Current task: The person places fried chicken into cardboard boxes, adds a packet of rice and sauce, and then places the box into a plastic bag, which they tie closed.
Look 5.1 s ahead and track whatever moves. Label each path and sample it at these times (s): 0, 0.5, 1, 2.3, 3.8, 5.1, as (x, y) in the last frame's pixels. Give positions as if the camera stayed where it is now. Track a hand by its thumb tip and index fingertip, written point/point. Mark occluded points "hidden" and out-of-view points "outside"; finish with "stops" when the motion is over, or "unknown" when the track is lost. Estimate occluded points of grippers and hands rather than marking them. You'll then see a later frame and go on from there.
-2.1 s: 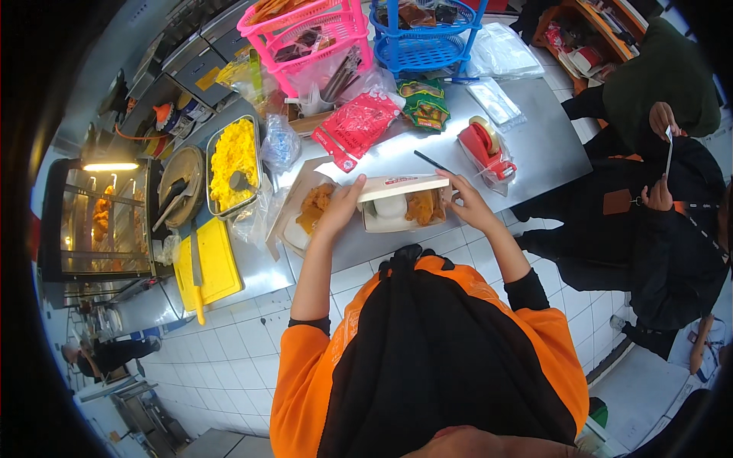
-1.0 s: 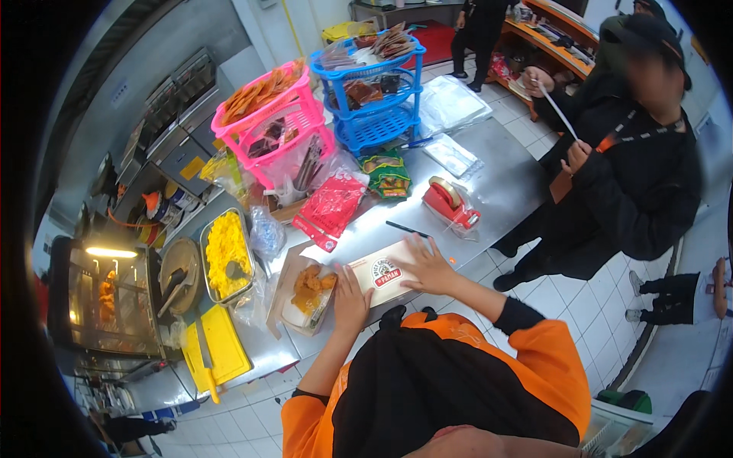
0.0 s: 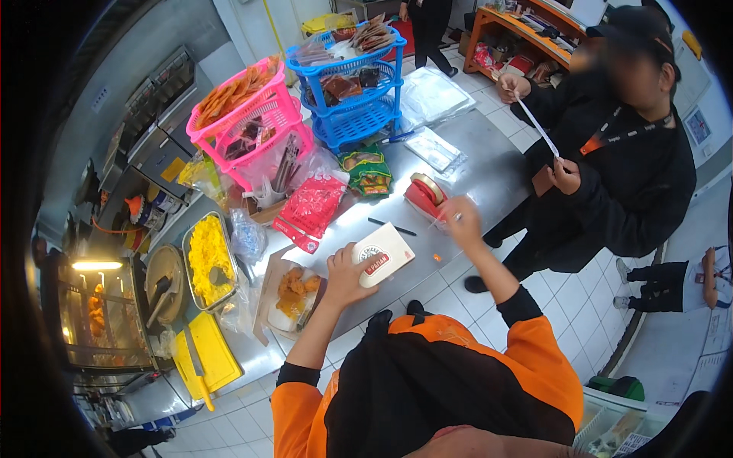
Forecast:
cardboard chicken box: (380, 254) (370, 235) (369, 233) (370, 245) (361, 238) (361, 238)
cardboard chicken box: (290, 294) (290, 294) (290, 294) (290, 294) (303, 303) (300, 303)
left hand: (376, 284)/(379, 256) (384, 257)/(372, 240) (381, 255)/(368, 238) (384, 264)/(356, 230) (282, 319)/(273, 306) (308, 330)/(306, 304)
right hand: (439, 214)/(438, 209) (467, 210)/(463, 213) (464, 224)/(464, 223) (383, 262)/(372, 227) (320, 277)/(314, 255) (333, 308)/(313, 310)

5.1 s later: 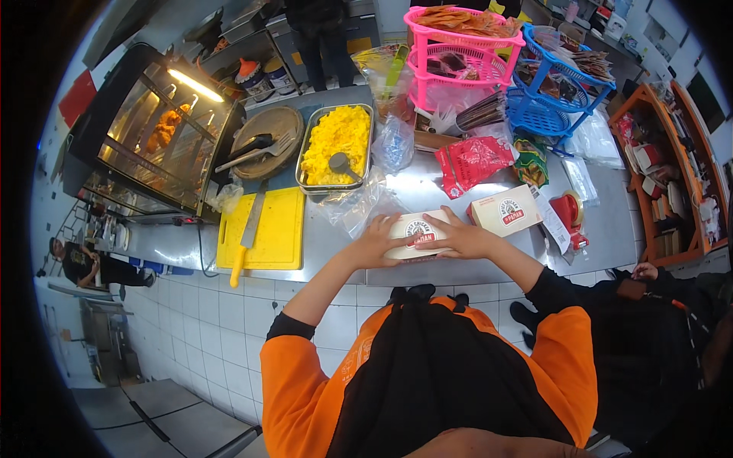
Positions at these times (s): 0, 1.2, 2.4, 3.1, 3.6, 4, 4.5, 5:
cardboard chicken box: (417, 235) (419, 238) (424, 239) (431, 238) (445, 233) stops
clear plastic carrier bag: (357, 206) (357, 206) (357, 206) (329, 208) (366, 209) (402, 211) (412, 168) (447, 158)
crumpled clear plastic bag: hidden hidden hidden hidden hidden hidden (487, 141) (540, 179)
left hand: (399, 264)/(418, 239) (419, 260)/(431, 227) (420, 267)/(438, 237) (284, 196)/(293, 201) (325, 225)/(301, 210) (333, 228)/(334, 222) (487, 182)/(477, 148) (467, 182)/(463, 177)
right hand: (438, 257)/(419, 249) (429, 267)/(439, 260) (429, 267)/(433, 261) (428, 269)/(410, 227) (394, 213)/(393, 187) (491, 182)/(484, 171) (522, 133)/(520, 136) (578, 163)/(570, 161)

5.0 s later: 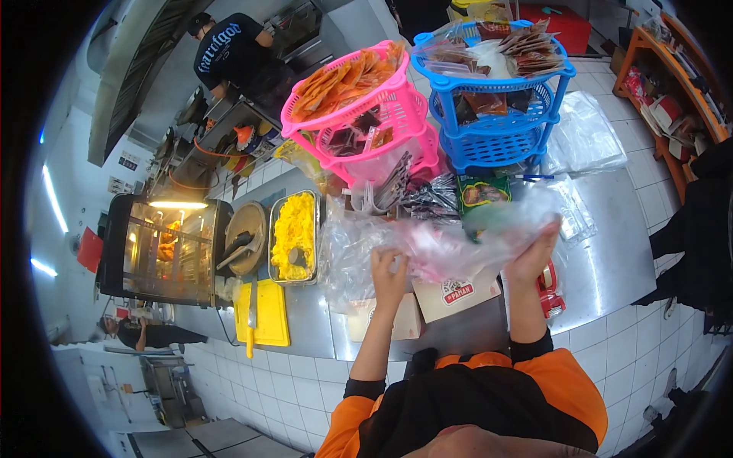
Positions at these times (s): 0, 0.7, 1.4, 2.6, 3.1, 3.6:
clear plastic carrier bag: (361, 254) (342, 255) (316, 290) (325, 253) (333, 290) (323, 314)
crumpled clear plastic bag: (510, 223) (465, 191) (447, 185) (456, 193) (451, 201) (451, 201)
left hand: (408, 258)/(403, 253) (323, 267)/(318, 257) (306, 306)/(299, 299) (316, 279)/(318, 273) (353, 304)/(346, 299) (307, 315)/(301, 313)
right hand: (534, 216)/(525, 212) (465, 212)/(462, 205) (392, 174)/(386, 157) (456, 221)/(452, 206) (371, 304)/(366, 282) (356, 295)/(358, 289)

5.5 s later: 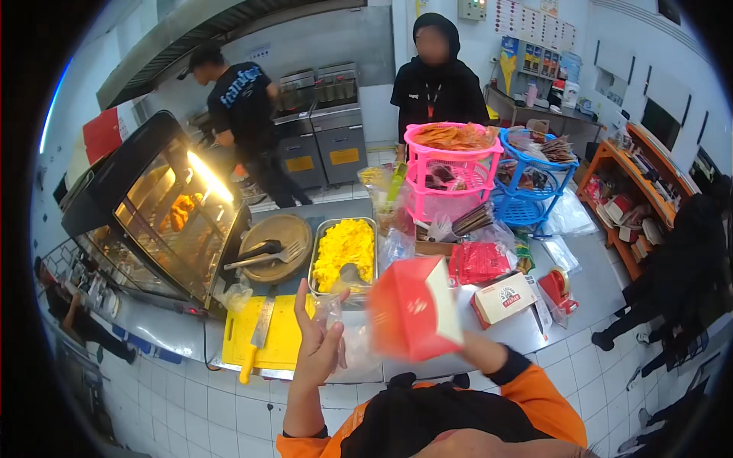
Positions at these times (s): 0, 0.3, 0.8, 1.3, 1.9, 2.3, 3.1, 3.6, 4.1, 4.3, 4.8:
cardboard chicken box: (504, 299) (504, 299) (504, 299) (477, 285) (413, 362) (477, 330) (442, 339) (450, 346) (449, 350) (460, 344) (442, 281)
cardboard chicken box: (417, 309) (356, 350) (436, 332) (445, 343) (465, 324) hidden hidden hidden hidden hidden (489, 293)
clear plastic carrier bag: (353, 338) (367, 334) (422, 345) (422, 352) (413, 351) (456, 336) (446, 355) (441, 364) (434, 362) (447, 352) (442, 276)
left hand: (333, 323)/(299, 283) (319, 323)/(273, 291) (361, 388)/(322, 345) (352, 367)/(300, 324) (360, 356)/(302, 325) (381, 325)/(330, 281) (430, 364)/(437, 345) (429, 377)/(435, 354) (450, 355)/(454, 329) (458, 351)/(465, 329) (419, 249)/(412, 246)
right hand: (408, 342)/(408, 280) (375, 369)/(334, 343) (505, 349)/(485, 343) (492, 310)/(468, 279) (433, 376)/(392, 360) (521, 336)/(523, 323) (460, 353)/(460, 346) (455, 368)/(453, 363) (420, 365)/(413, 357) (416, 368)/(406, 364) (459, 319)/(471, 328)

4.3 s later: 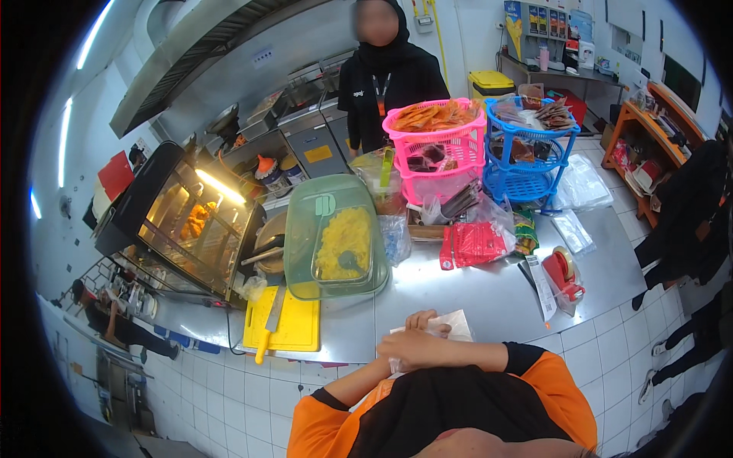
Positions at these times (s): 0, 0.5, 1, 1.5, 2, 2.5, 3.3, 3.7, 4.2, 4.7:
cardboard chicken box: (441, 332) (404, 272) (390, 320) (414, 330) (428, 321) (422, 324) stops
cardboard chicken box: hidden (448, 283) (394, 353) hidden hidden hidden hidden hidden hidden hidden
clear plastic carrier bag: (429, 340) (407, 270) (379, 318) (407, 333) (416, 323) (414, 326) (418, 323) (408, 313) stops
left hand: (443, 338)/(448, 316) (376, 243)/(377, 239) (365, 321)/(358, 313) (415, 338)/(418, 331) (422, 337)/(428, 327) (424, 332)/(428, 320) (423, 329)/(427, 323) (428, 317)/(426, 311) (425, 319)/(423, 314) (424, 321)/(424, 318)
right hand: (399, 355)/(388, 351) (434, 308)/(435, 320) (415, 277)/(406, 276) (436, 204)/(436, 203) (448, 243)/(445, 237) (438, 320)/(437, 317) (439, 324)/(439, 316) (423, 332)/(416, 323) (430, 325)/(446, 297) (429, 325)/(444, 301)

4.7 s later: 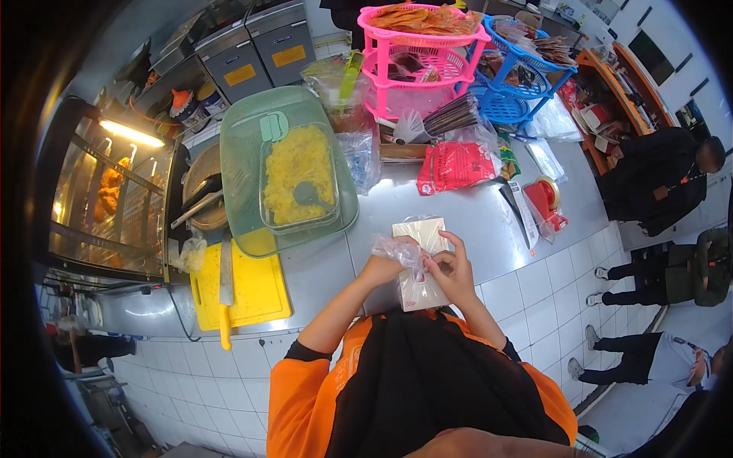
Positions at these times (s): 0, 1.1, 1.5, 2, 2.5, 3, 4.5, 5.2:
white paper receipt: (525, 214) (525, 214) (525, 214) (525, 214) (525, 214) (514, 209) (553, 241) (552, 253)
left hand: (419, 257)/(418, 253) (420, 258)/(416, 255) (416, 268)/(415, 264) (418, 270)/(420, 264) (408, 248)/(398, 246) (489, 267)/(485, 266) (541, 238)/(540, 242) (550, 248)/(546, 251)
right hand: (427, 262)/(441, 232) (425, 267)/(432, 245) (428, 263)/(436, 242) (466, 234)/(465, 231) (431, 274)/(433, 270) (511, 227)/(512, 222) (564, 242)/(562, 241) (554, 265)/(553, 274)

